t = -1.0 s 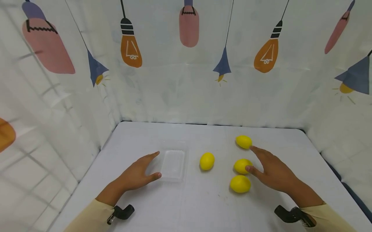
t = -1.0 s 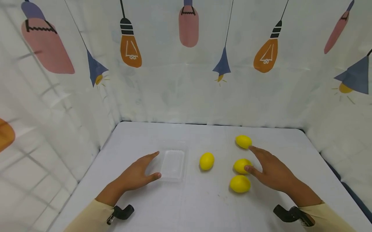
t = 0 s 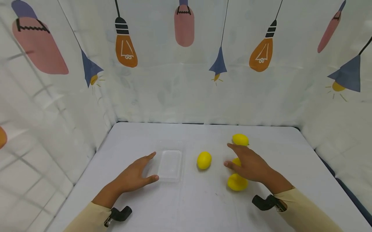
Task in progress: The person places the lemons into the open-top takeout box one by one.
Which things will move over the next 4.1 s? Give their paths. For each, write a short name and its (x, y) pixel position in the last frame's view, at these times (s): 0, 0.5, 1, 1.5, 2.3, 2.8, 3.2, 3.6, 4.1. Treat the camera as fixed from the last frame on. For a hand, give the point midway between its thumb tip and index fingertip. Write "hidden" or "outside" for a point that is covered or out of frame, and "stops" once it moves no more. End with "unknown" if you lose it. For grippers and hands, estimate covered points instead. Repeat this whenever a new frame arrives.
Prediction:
right hand: (221, 156) (213, 156) (207, 157) (203, 158) (198, 160) (198, 161) (197, 161) stops

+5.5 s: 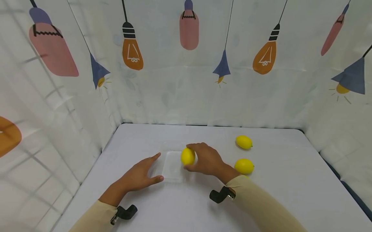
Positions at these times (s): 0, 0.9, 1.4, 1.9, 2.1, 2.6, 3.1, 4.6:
yellow lemon: (188, 157) (177, 160) (171, 163) (168, 165) (167, 166) (166, 168) (167, 169) (170, 169)
right hand: (180, 158) (167, 161) (162, 163) (158, 166) (158, 168) (157, 169) (158, 169) (179, 165)

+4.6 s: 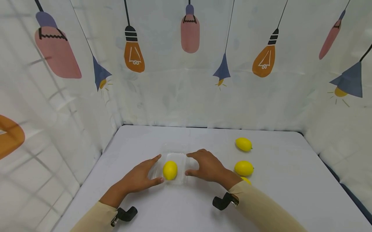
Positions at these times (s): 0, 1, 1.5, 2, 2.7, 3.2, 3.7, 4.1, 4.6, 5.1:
right hand: (180, 166) (202, 164) (212, 164) (222, 165) (234, 166) (239, 167) stops

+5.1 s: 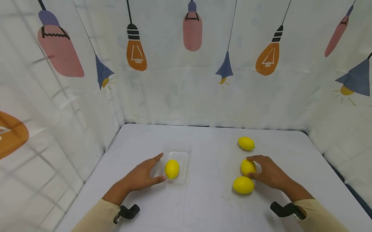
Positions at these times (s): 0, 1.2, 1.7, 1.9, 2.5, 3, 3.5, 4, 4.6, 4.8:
yellow lemon: (248, 168) (249, 164) (242, 160) (238, 159) (228, 158) (219, 159) (211, 159) (203, 160) (194, 161) (191, 162)
right hand: (243, 169) (243, 165) (236, 162) (233, 160) (221, 160) (212, 161) (204, 161) (196, 162) (186, 164) (184, 165)

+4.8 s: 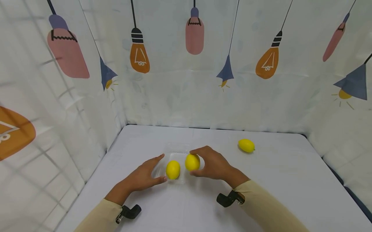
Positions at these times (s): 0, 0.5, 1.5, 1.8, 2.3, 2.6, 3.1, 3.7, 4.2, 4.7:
yellow lemon: (192, 162) (185, 165) (181, 168) stops
right hand: (185, 165) (177, 167) (174, 167) (174, 169) (175, 171) (177, 170) (186, 169) (199, 170) (210, 170) (220, 173)

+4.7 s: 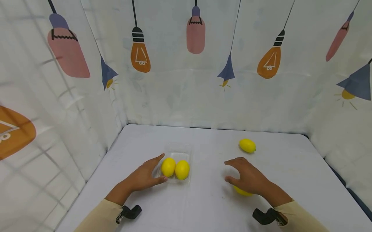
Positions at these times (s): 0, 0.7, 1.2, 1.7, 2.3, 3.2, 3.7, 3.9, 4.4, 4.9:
yellow lemon: (243, 189) (243, 189) (243, 189) (243, 186) (244, 180) (242, 176) (243, 178) (243, 177) (241, 177) (240, 177)
right hand: (220, 173) (231, 178) (233, 183) (236, 188) (238, 182) (241, 180) (243, 179) (240, 178) (236, 178) (236, 181)

